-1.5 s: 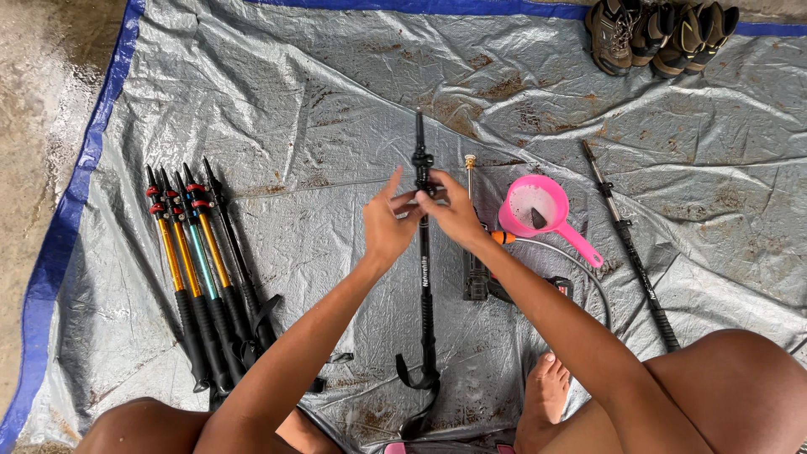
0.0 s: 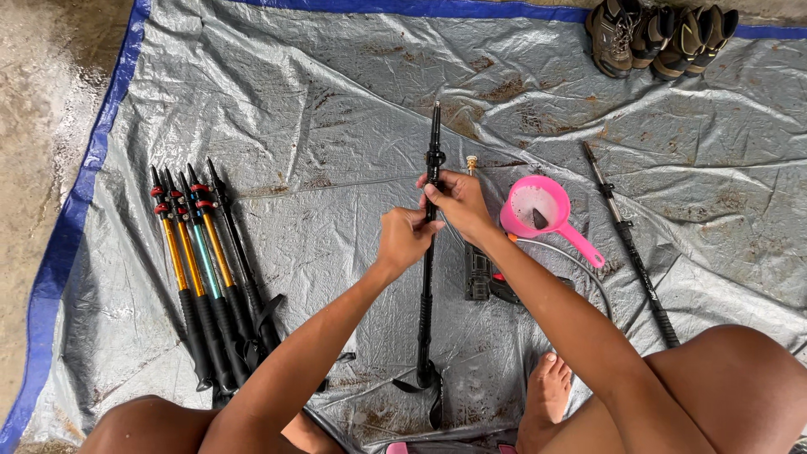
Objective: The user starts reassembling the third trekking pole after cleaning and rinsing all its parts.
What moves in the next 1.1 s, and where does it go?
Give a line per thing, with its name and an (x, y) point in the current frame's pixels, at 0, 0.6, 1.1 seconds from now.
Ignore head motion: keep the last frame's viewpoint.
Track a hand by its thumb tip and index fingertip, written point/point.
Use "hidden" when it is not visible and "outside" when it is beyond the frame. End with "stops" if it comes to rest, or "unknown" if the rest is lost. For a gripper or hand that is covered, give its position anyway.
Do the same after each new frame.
black trekking pole with wrist strap: (429, 256) (416, 272) (418, 288)
left hand: (434, 226)/(434, 222) (421, 235)/(420, 226) (423, 254)/(414, 220)
right hand: (421, 185)/(418, 177) (434, 216)/(447, 203) (497, 292)/(472, 235)

